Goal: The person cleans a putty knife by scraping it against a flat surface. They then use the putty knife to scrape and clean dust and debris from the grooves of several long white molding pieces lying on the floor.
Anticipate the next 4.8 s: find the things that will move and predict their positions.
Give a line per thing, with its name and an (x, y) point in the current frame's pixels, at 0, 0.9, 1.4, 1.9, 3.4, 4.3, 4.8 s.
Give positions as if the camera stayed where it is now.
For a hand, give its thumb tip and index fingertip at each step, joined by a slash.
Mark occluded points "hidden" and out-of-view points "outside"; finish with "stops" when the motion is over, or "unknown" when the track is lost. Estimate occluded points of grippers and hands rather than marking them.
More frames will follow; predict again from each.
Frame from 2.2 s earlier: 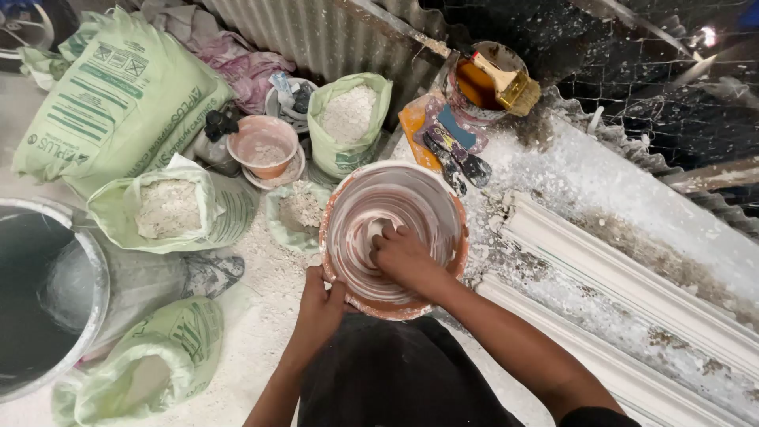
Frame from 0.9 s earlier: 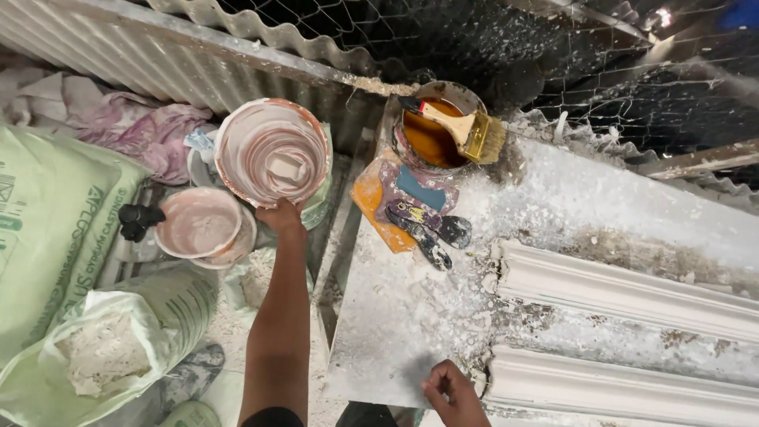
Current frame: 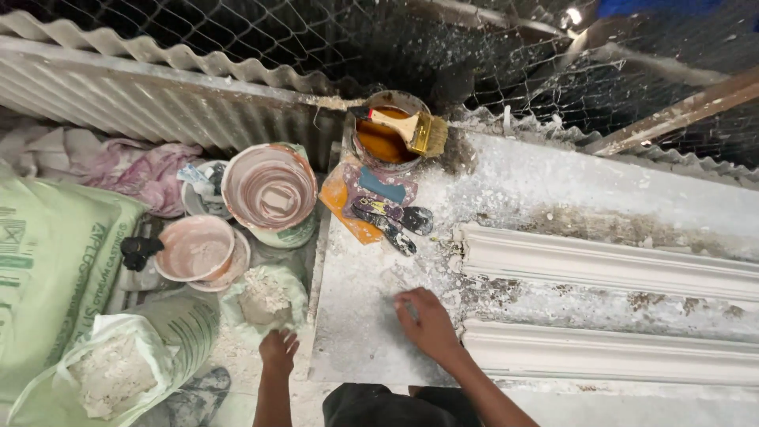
narrow putty knife with blue-black handle: (387, 229) (354, 314) (436, 310) (461, 309) (407, 294) (374, 317) (368, 309)
wide putty knife with purple-yellow handle: (397, 213) (397, 213) (411, 216) (388, 278) (356, 298) (357, 331) (369, 323)
left hand: (275, 331)/(280, 325) (369, 366)/(345, 345) (397, 223)/(403, 204) (401, 307)/(392, 302) (376, 323)/(364, 323) (380, 383)/(364, 357) (395, 383)/(383, 346)
right hand: (398, 307)/(396, 301) (379, 321)/(367, 325) (453, 324)/(450, 325) (479, 327)/(467, 321) (415, 323)/(418, 302) (384, 330)/(388, 310) (385, 338)/(391, 330)

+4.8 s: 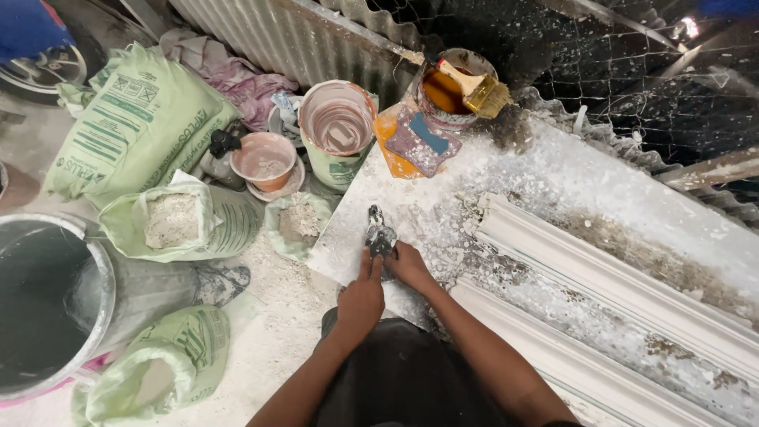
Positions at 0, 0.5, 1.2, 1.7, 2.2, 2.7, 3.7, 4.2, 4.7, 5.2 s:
narrow putty knife with blue-black handle: (382, 238) (384, 240) hidden hidden (382, 234) (382, 238) (388, 242) (393, 226) (399, 217) (451, 212)
wide putty knife with purple-yellow handle: (377, 248) (373, 227) (377, 228) (382, 219) (376, 248) (369, 235) (370, 232) (382, 244) (374, 233) (421, 247)
left hand: (374, 290)/(378, 257) (381, 256)/(375, 232) (386, 258)/(379, 234) (390, 277)/(384, 247) (380, 286)/(378, 254) (378, 268)/(373, 240) (381, 265)/(373, 238) (387, 284)/(385, 250) (379, 272)/(376, 238) (404, 299)/(414, 266)
right hand: (384, 261)/(393, 259) (384, 258)/(386, 254) (380, 256)/(390, 259) (380, 241)/(375, 219) (388, 260)/(390, 259) (388, 266)/(387, 263) (386, 257)/(389, 263) (395, 238)/(395, 243) (397, 236)/(403, 219) (442, 235)/(435, 194)

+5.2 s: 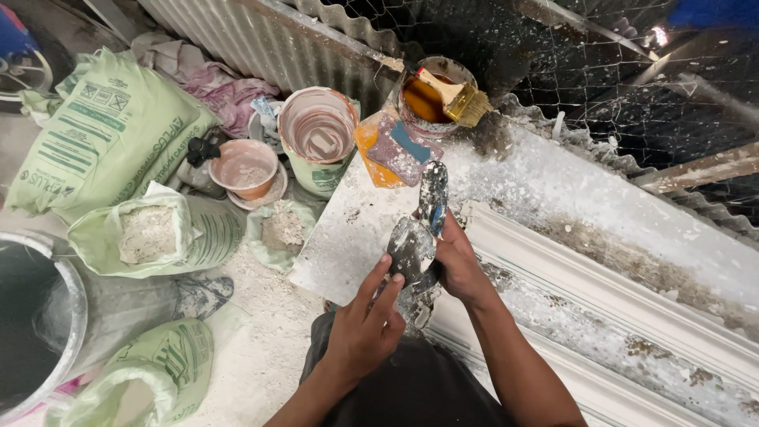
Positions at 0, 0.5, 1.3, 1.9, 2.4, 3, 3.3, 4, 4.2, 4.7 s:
narrow putty knife with blue-black handle: (433, 217) (438, 215) (407, 246) (402, 235) (389, 251) (386, 237) (386, 234) (383, 236) stops
wide putty knife with purple-yellow handle: (404, 256) (408, 252) (386, 223) (380, 211) (390, 260) (380, 241) (391, 251) (393, 246) stops
left hand: (389, 307)/(397, 274) (393, 303)/(401, 269) (393, 282)/(387, 237) (386, 260)/(384, 221) (367, 275)/(369, 258) (365, 258)/(361, 244) (370, 263)/(369, 250) (371, 265)/(370, 251) (364, 259)/(362, 248) (361, 261)/(365, 253)
right hand: (424, 241)/(416, 199) (433, 236)/(427, 196) (396, 250)/(409, 211) (401, 252)/(404, 216) (391, 275)/(387, 261) (392, 256)/(402, 239) (386, 256)/(389, 243) (387, 256)/(399, 278) (392, 258)/(396, 241) (389, 262)/(400, 258)

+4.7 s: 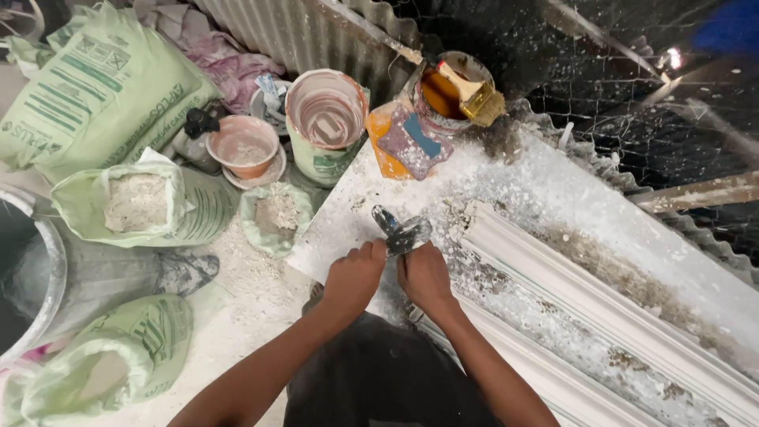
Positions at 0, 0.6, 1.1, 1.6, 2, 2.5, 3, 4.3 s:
narrow putty knife with blue-black handle: (390, 228) (395, 240) (403, 259) (407, 259) (412, 244) (420, 239) (436, 260) (465, 231)
wide putty knife with purple-yellow handle: (402, 238) (399, 245) (395, 241) (395, 236) (412, 252) (415, 243) (377, 207) (431, 225)
left hand: (370, 254)/(374, 246) (374, 257)/(374, 252) (375, 261)/(372, 249) (379, 254)/(372, 246) (395, 264)/(389, 256) (397, 253)/(395, 239) (421, 258)/(398, 202) (420, 273)/(432, 227)
right hand: (397, 258)/(407, 254) (397, 259)/(393, 262) (401, 266)/(404, 272) (400, 274)/(398, 259) (413, 265)/(403, 242) (419, 265)/(411, 244) (433, 298)/(416, 240) (449, 238)/(465, 187)

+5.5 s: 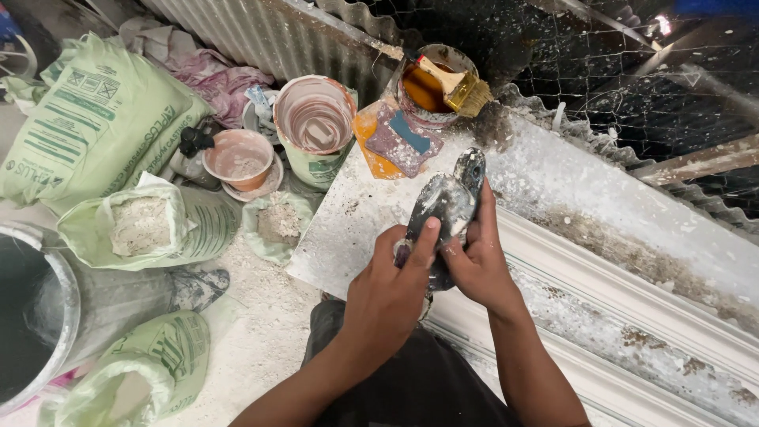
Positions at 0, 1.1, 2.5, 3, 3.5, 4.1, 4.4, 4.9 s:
narrow putty knife with blue-black handle: (463, 208) (474, 236) hidden (394, 260) (372, 267) (352, 251) (364, 231) (357, 242)
wide putty knife with purple-yellow handle: (432, 222) (329, 260) (355, 239) (353, 231) (367, 239) (371, 242) (376, 239) (372, 234)
left hand: (418, 279)/(433, 223) (325, 295)/(329, 269) (365, 264)/(354, 243) (353, 267)/(347, 236) (369, 254)/(370, 248) (355, 279)/(354, 249) (371, 246)/(362, 222) (369, 263)/(357, 240)
right hand: (448, 241)/(475, 174) (488, 212)/(467, 212) (361, 284)/(370, 267) (395, 277)/(404, 272) (367, 285)/(381, 265) (356, 274)/(380, 252) (364, 285)/(380, 254) (360, 281)/(380, 252)

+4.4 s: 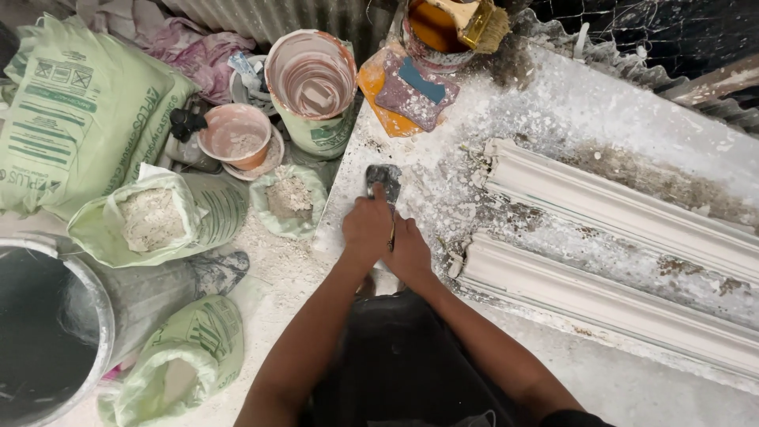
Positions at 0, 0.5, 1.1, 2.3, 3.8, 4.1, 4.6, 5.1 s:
narrow putty knife with blue-black handle: (376, 193) (371, 205) (385, 188) (363, 201) (391, 191) (396, 192) (392, 191) (389, 188)
wide putty knife with purple-yellow handle: (390, 199) (385, 195) (377, 182) (404, 203) (382, 187) (384, 187) (381, 187) (377, 183)
left hand: (386, 208)/(372, 184) (387, 225)/(370, 204) (395, 215)/(386, 184) (364, 213)/(352, 206) (395, 219)/(394, 189) (401, 226)/(401, 196) (401, 222)/(395, 192) (397, 222)/(387, 194)
right hand: (384, 248)/(395, 215) (379, 245)/(395, 213) (383, 248)/(393, 225) (417, 226)/(404, 212) (408, 227)/(400, 225) stops

